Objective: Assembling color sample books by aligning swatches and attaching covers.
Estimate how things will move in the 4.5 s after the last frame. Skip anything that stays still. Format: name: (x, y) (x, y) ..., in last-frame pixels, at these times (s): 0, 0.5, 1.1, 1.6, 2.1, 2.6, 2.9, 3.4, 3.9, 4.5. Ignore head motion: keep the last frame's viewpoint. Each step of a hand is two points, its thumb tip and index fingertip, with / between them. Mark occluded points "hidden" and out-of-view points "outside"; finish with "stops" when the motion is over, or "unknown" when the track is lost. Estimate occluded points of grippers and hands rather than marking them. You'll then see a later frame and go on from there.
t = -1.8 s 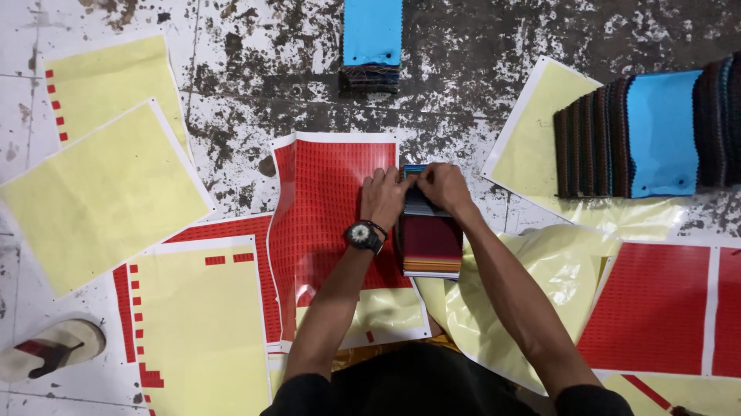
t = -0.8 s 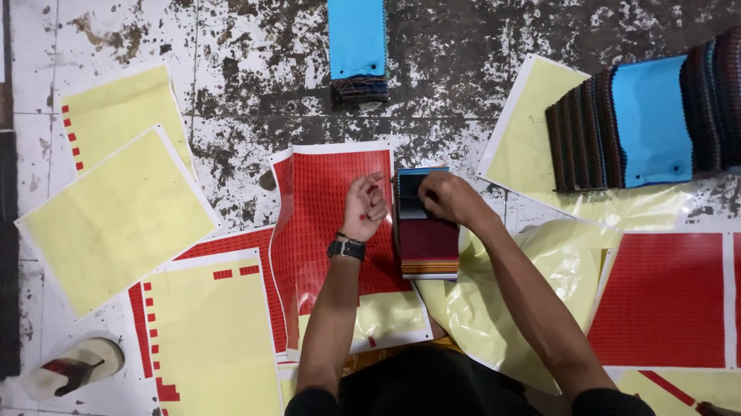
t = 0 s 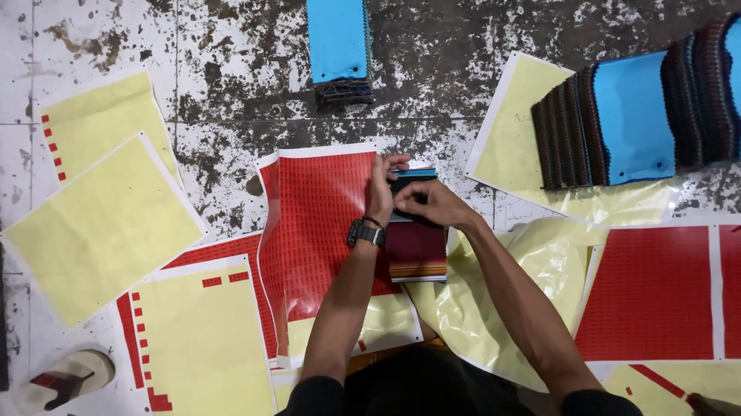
left hand: (374, 154)/(409, 153) (384, 160)/(404, 155) (371, 191)/(375, 184) (381, 191)/(387, 191) (382, 193)/(394, 188) (378, 196)/(385, 196) (382, 199)/(395, 186) (379, 188)/(388, 176) (393, 183)/(394, 174) (394, 182)/(392, 176)
right hand: (396, 207)/(393, 202) (394, 209)/(395, 210) (401, 183)/(401, 184) (400, 182)/(402, 183) (401, 190)/(403, 183) (401, 185)/(403, 180) (401, 185)/(404, 181) (405, 185)/(405, 184) (404, 183)/(405, 178) (410, 180)/(412, 178)

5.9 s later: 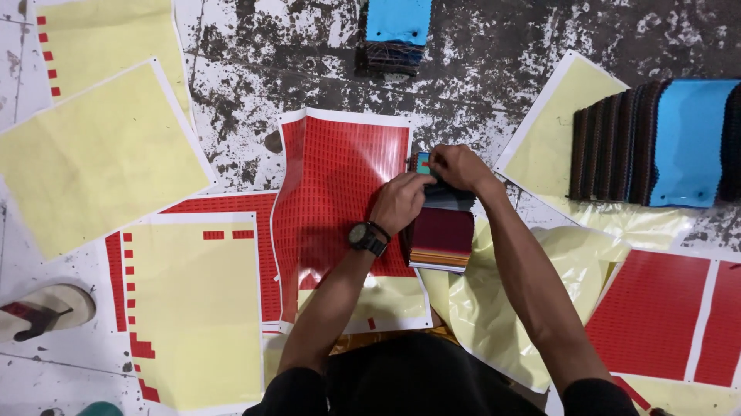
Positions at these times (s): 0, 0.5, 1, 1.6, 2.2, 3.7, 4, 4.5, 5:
left hand: (416, 189)/(433, 183) (420, 194)/(434, 190) (424, 200)/(432, 196) (422, 200)/(431, 195) (421, 196)/(430, 183) (421, 195)/(416, 175) (420, 194)/(417, 176) (420, 192)/(417, 170) (419, 198)/(425, 179)
right hand: (434, 168)/(433, 164) (428, 164)/(434, 161) (426, 161)/(436, 151) (426, 162)/(439, 157) (437, 172)/(440, 172) (448, 166)/(448, 159) (447, 169)/(448, 161) (445, 177)/(444, 162) (446, 184)/(441, 173)

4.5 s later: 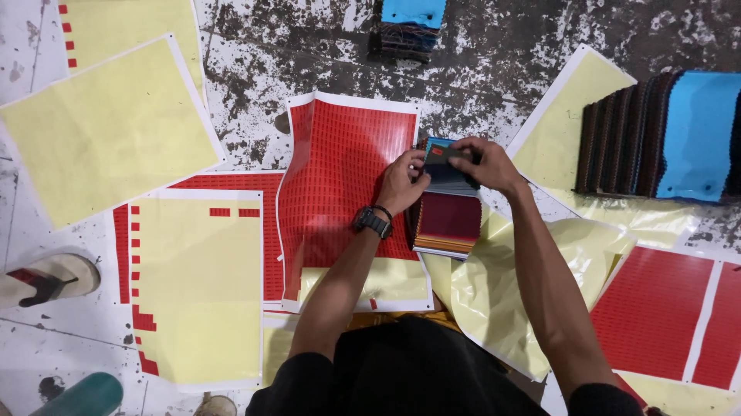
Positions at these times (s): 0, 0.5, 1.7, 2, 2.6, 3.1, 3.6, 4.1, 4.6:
left hand: (427, 178)/(425, 156) (425, 184)/(432, 165) (429, 167)/(433, 158) (429, 167)/(433, 158) (429, 168)/(432, 158) (428, 170)/(434, 157) (429, 171)/(438, 167) stops
right hand: (452, 163)/(452, 149) (453, 171)/(448, 160) (440, 162)/(441, 151) (437, 165)/(440, 154) (436, 162)/(440, 156) (440, 165)/(446, 163) (448, 152)/(451, 149) (442, 151)/(444, 149) (437, 151)/(450, 146)

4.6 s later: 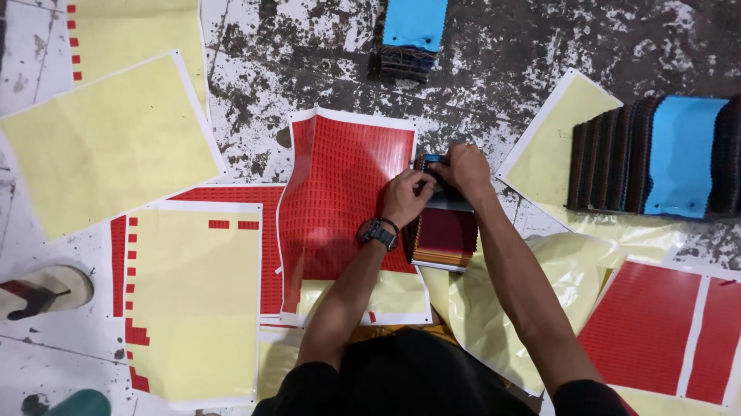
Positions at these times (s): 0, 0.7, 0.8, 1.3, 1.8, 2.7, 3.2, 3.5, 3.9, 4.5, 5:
multicolored fabric swatch book with blue cover: (446, 214) (452, 218) (451, 217) (452, 216) (450, 215) (453, 220) (452, 232) (456, 231) (453, 204) (456, 208) (458, 221)
left hand: (430, 185)/(432, 181) (423, 183)/(432, 178) (423, 184)/(431, 178) (425, 193)/(426, 169) (424, 194)/(430, 174) (437, 204)/(442, 194) (437, 219)/(449, 206) (443, 210)/(453, 201) (427, 159)/(430, 152) (445, 179)/(427, 146) (448, 177)/(442, 153)
right hand: (435, 168)/(447, 163) (451, 211)/(440, 178) (450, 214)/(438, 176) (450, 189)/(449, 158) (448, 199)/(451, 165) (440, 284)/(426, 276) (454, 258)/(444, 263) (455, 259)/(449, 261) (474, 208)/(468, 187) (488, 190)/(489, 168) (453, 189)/(500, 139)

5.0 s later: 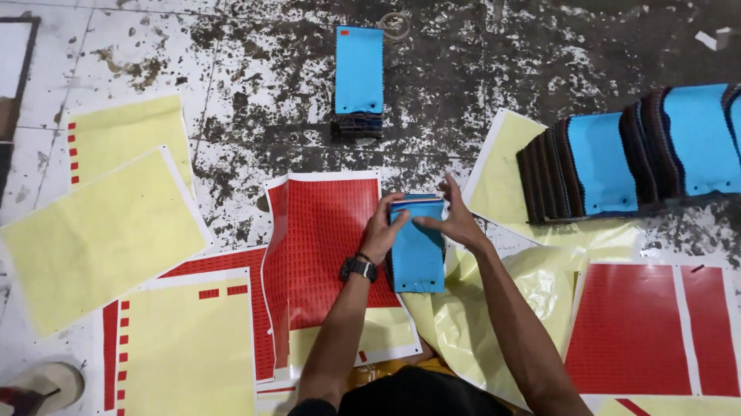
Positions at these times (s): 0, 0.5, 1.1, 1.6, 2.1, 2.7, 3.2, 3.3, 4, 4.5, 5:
multicolored fabric swatch book with blue cover: (417, 245) (416, 250) (421, 251) (436, 172) (408, 97) (406, 94) (400, 95) stops
left hand: (408, 212)/(400, 192) (405, 217)/(396, 196) (425, 244)/(400, 199) (420, 194)/(411, 185) (405, 116)/(396, 126) (401, 121)/(390, 138) (390, 180)/(385, 172) (395, 199)/(380, 189) (397, 222)/(378, 195) (563, 202)/(550, 181) (583, 197)/(550, 180)
right hand: (414, 221)/(447, 173) (415, 232)/(430, 207) (427, 232)/(423, 221) (455, 151)/(450, 142) (412, 57)/(411, 68) (406, 71)/(425, 61) (433, 174)/(435, 164) (425, 201)/(436, 192) (441, 226)/(454, 203) (598, 198)/(608, 188) (617, 194)/(613, 198)

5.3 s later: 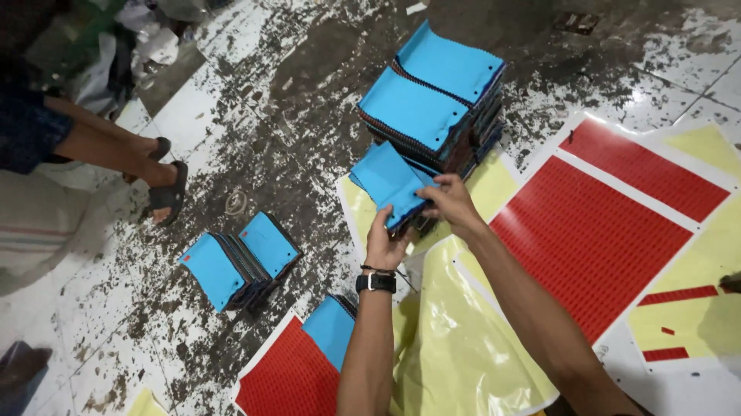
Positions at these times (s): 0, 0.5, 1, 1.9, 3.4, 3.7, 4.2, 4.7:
fabric swatch book with blue cover: (394, 187) (409, 220) (374, 311) (332, 345) stops
fabric swatch book with blue cover: (364, 171) (364, 171) (364, 171) (364, 171) (387, 191) (389, 191) (384, 257) (289, 366)
left hand: (394, 203)/(394, 214) (404, 245)/(397, 243) (368, 361)/(349, 332) (317, 401)/(304, 379) (403, 221)/(393, 221) (391, 223)/(390, 231) (398, 286)/(391, 280) (331, 390)/(331, 368)
right hand: (417, 189)/(436, 179) (400, 191)/(407, 202) (355, 264)/(365, 265) (300, 314)/(323, 306) (419, 204)/(427, 196) (425, 206)/(435, 207) (380, 234)/(389, 236) (314, 321)/(311, 315)

